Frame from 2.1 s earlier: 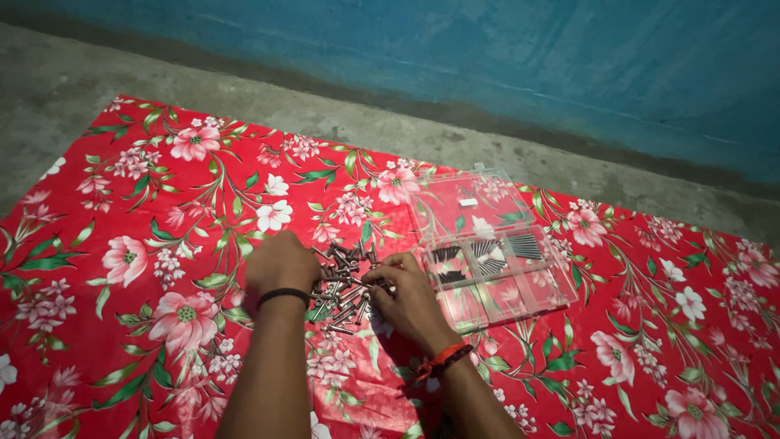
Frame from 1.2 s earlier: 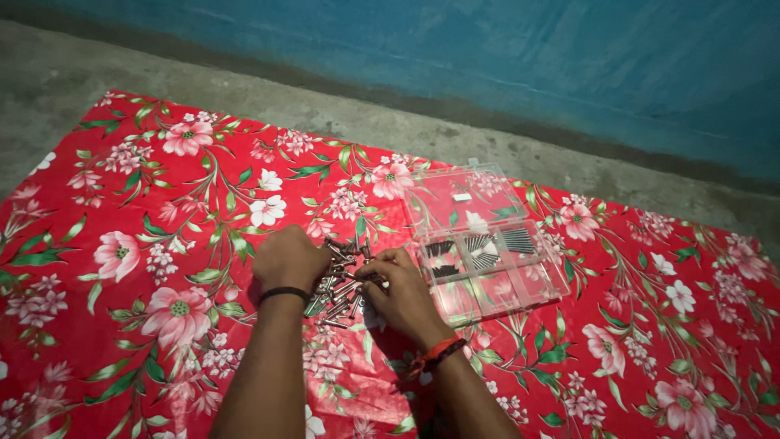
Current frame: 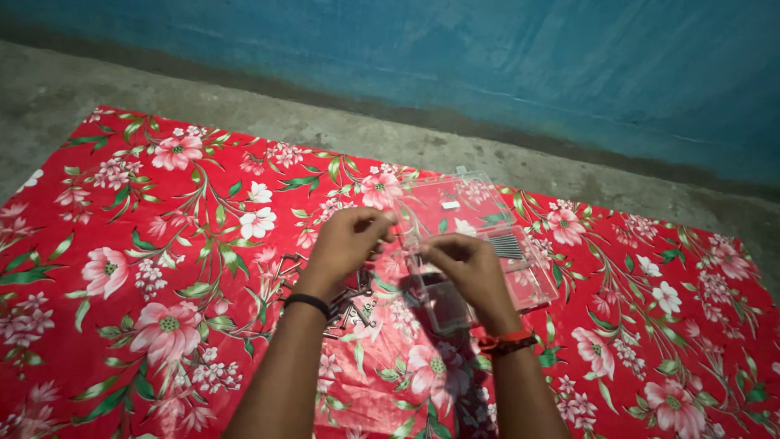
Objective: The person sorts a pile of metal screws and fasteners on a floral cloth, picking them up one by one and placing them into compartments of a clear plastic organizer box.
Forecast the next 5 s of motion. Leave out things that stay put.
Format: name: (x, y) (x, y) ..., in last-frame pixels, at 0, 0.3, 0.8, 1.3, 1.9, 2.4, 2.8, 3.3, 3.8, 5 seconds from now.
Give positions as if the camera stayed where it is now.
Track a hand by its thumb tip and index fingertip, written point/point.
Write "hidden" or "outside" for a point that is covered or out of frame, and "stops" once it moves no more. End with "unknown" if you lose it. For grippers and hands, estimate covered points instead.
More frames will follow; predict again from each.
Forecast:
long thin metal screw: (412, 250) (498, 246) (493, 253) hidden hidden hidden hidden hidden hidden hidden
left hand: (390, 220)/(391, 232) (379, 219)/(380, 225) (383, 221)/(383, 226) (383, 221)/(383, 227) (392, 238)/(392, 248) (318, 273)/(320, 266) (287, 272)/(289, 255) (274, 262)/(285, 250) (272, 269)/(282, 255) (279, 265)/(288, 255)
right hand: (428, 252)/(425, 249) (499, 249)/(509, 246) (487, 260)/(495, 252) (489, 256)/(497, 249) (430, 256)/(430, 255) (372, 302)/(370, 287) (361, 293)/(360, 265) (339, 350)/(320, 314) (353, 321)/(349, 269) (342, 308)/(336, 296)

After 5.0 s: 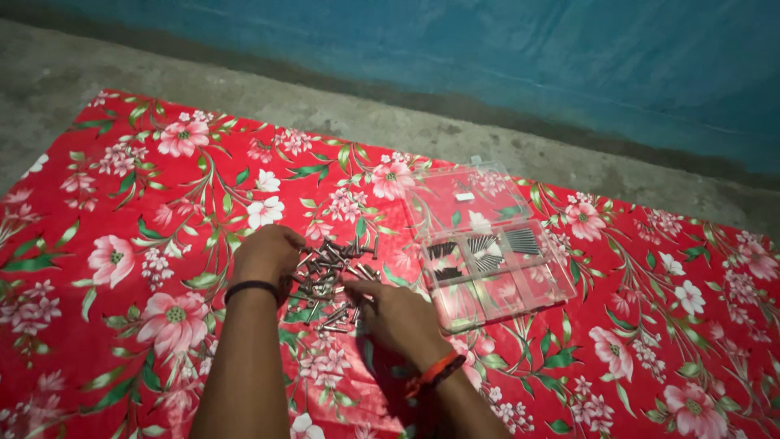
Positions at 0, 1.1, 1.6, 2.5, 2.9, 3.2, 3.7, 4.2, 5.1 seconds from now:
left hand: (291, 253)/(300, 243) (308, 262)/(297, 246) (304, 265)/(295, 245) (316, 253)/(297, 238) (301, 267)/(285, 256) (294, 253)/(284, 251) (294, 247)/(288, 253) (303, 263)/(302, 262) (464, 279)/(462, 267)
right hand: (354, 298)/(349, 285) (339, 278)/(349, 240) (338, 291)/(335, 274) (339, 293)/(344, 256) (339, 294)/(342, 256) (342, 294)/(346, 258) (346, 295)/(351, 259) (356, 284)/(357, 261) (486, 277)/(472, 260)

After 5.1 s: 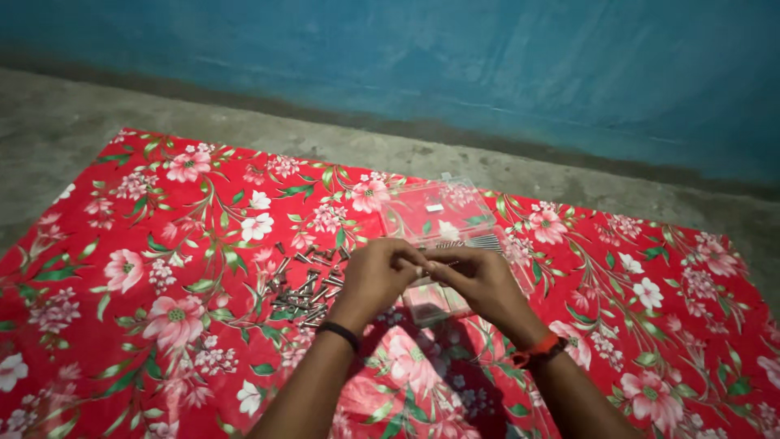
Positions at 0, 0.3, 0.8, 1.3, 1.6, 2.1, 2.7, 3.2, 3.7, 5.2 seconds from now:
left hand: (420, 273)/(419, 264) (425, 272)/(418, 268) (387, 257)/(381, 252) (365, 233)/(358, 230) (360, 232)/(354, 229) (349, 227)/(343, 225) (304, 250)/(306, 243) (275, 265)/(280, 262) (305, 286)/(302, 277) (304, 288)/(305, 278)
right hand: (434, 270)/(426, 257) (436, 272)/(433, 264) (411, 288)/(419, 283) (429, 284)/(428, 283) (414, 293)/(415, 292) (413, 280)/(421, 278) (421, 269)/(426, 266) (392, 276)/(391, 275) (355, 329)/(345, 303) (353, 312)/(357, 280)

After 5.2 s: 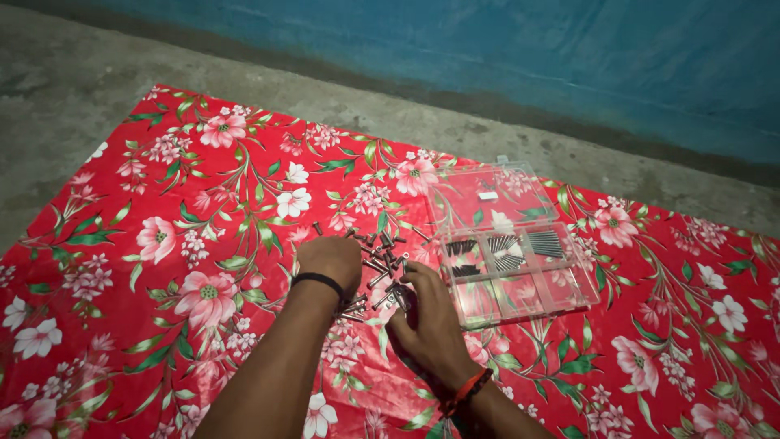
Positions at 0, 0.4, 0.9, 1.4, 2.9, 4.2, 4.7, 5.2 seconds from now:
small silver washer: hidden hidden (411, 247) (454, 260) hidden hidden hidden hidden
left hand: (344, 278)/(345, 266) (349, 283)/(349, 270) (402, 249)/(405, 241) (445, 260)/(448, 243) (407, 235)/(407, 229) (359, 198)/(360, 191) (331, 228)/(334, 228) (320, 247)/(314, 244)
right hand: (400, 313)/(407, 278) (397, 313)/(403, 281) (426, 290)/(421, 261) (470, 265)/(457, 258) (472, 288)/(476, 285) (464, 287)/(470, 285) (426, 278)/(429, 236) (361, 326)/(374, 278)

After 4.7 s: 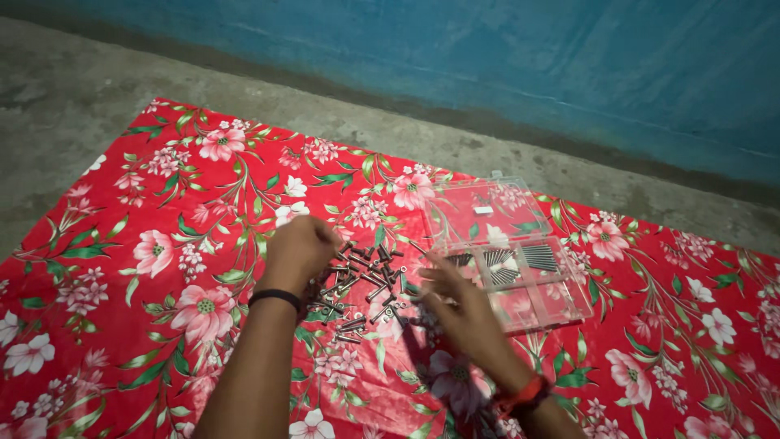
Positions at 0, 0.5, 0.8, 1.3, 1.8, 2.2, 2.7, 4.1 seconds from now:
left hand: (331, 243)/(334, 242) (320, 261)/(313, 259) (319, 261)/(314, 262) (312, 282)/(317, 269) (312, 282)/(301, 255) (299, 301)/(302, 259) (309, 295)/(308, 257) (335, 284)/(328, 259)
right hand: (426, 294)/(428, 252) (361, 342)/(374, 294) (374, 328)/(377, 296) (386, 326)/(383, 298) (390, 328)/(381, 297) (387, 328)/(381, 301) (387, 324)/(383, 301) (374, 299)/(385, 261)

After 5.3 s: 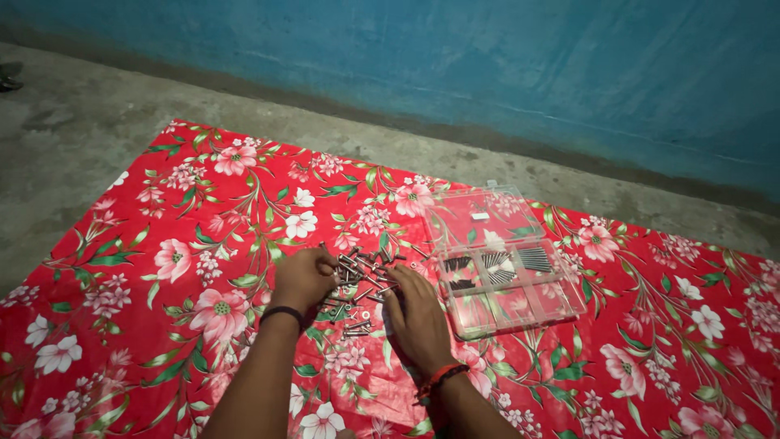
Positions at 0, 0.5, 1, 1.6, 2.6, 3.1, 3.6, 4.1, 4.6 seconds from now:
left hand: (332, 279)/(332, 268) (331, 260)/(326, 259) (330, 278)/(324, 272) (341, 258)/(332, 257) (337, 273)/(339, 265) (347, 277)/(346, 270) (323, 264)/(321, 254) (316, 259)/(318, 241) (334, 263)/(316, 233)
right hand: (388, 294)/(392, 271) (390, 295)/(392, 275) (395, 290)/(396, 272) (395, 291)/(396, 272) (411, 293)/(403, 278) (403, 301)/(399, 299) (402, 299)/(398, 287) (372, 316)/(370, 295) (364, 319)/(359, 293)

